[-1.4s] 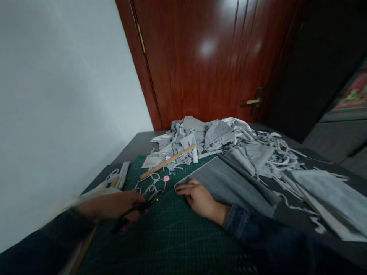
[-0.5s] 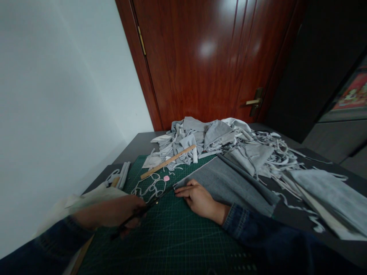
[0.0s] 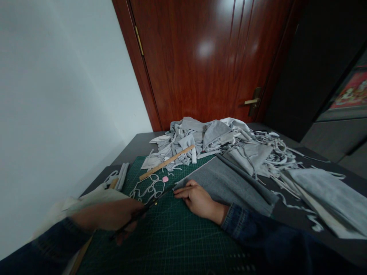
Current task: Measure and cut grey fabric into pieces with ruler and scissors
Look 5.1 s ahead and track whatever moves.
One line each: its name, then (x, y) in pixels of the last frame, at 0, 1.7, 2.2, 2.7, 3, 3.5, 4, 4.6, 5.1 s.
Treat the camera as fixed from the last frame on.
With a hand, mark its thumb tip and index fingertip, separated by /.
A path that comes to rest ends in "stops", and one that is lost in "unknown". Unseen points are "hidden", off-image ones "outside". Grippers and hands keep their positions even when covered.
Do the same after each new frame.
black scissors: (149, 205) (162, 197) (163, 196) (164, 195) (165, 195) (163, 196) (166, 194) stops
left hand: (144, 225)/(140, 226) (147, 220)/(154, 211) (152, 215)/(160, 208) unknown
right hand: (184, 198)/(171, 198) (183, 199)/(175, 199) (184, 200)/(175, 200) (183, 209)/(177, 197) (182, 209)/(176, 197) (182, 209)/(176, 197) (181, 213)/(175, 200) (180, 213)/(175, 201) (179, 216)/(173, 203)

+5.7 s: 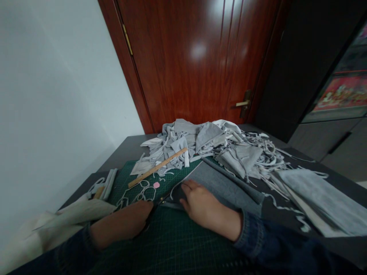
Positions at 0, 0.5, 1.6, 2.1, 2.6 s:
left hand: (146, 222)/(155, 217) (145, 222)/(155, 216) (150, 220)/(158, 216) (149, 223)/(157, 218) (154, 218)/(160, 217)
right hand: (181, 201)/(179, 188) (182, 202)/(189, 182) (180, 206)/(187, 184) stops

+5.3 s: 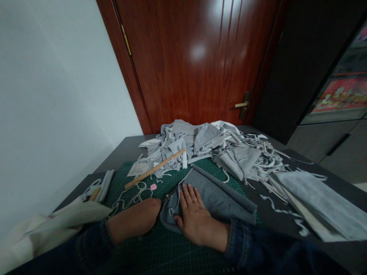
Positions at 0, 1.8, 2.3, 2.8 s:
grey fabric piece: (209, 202) (206, 209) (205, 209) (198, 217)
left hand: (163, 213)/(165, 220) (162, 216)/(165, 219) (161, 216)/(165, 220) (159, 220)/(163, 224)
right hand: (173, 218)/(180, 191) (179, 201)/(187, 180) (178, 203)/(187, 181) (189, 190)/(187, 180)

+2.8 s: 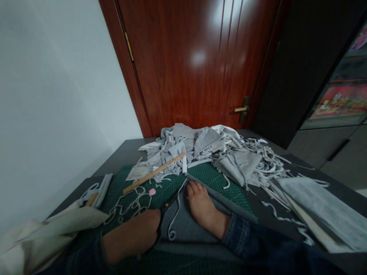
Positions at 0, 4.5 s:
left hand: (157, 227)/(162, 231) (162, 220)/(165, 223)
right hand: (189, 196)/(187, 184) (180, 207)/(185, 187)

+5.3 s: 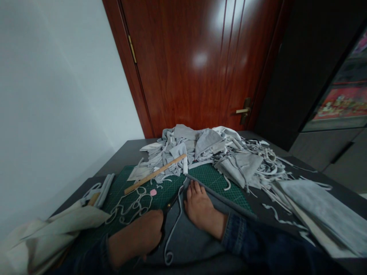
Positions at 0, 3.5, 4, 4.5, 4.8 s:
black scissors: (167, 209) (172, 203) (171, 208) (172, 206) (172, 205)
right hand: (185, 200)/(188, 185) (182, 207)/(185, 189) (193, 193)/(189, 183) (191, 195)/(189, 181) (191, 195)/(188, 182)

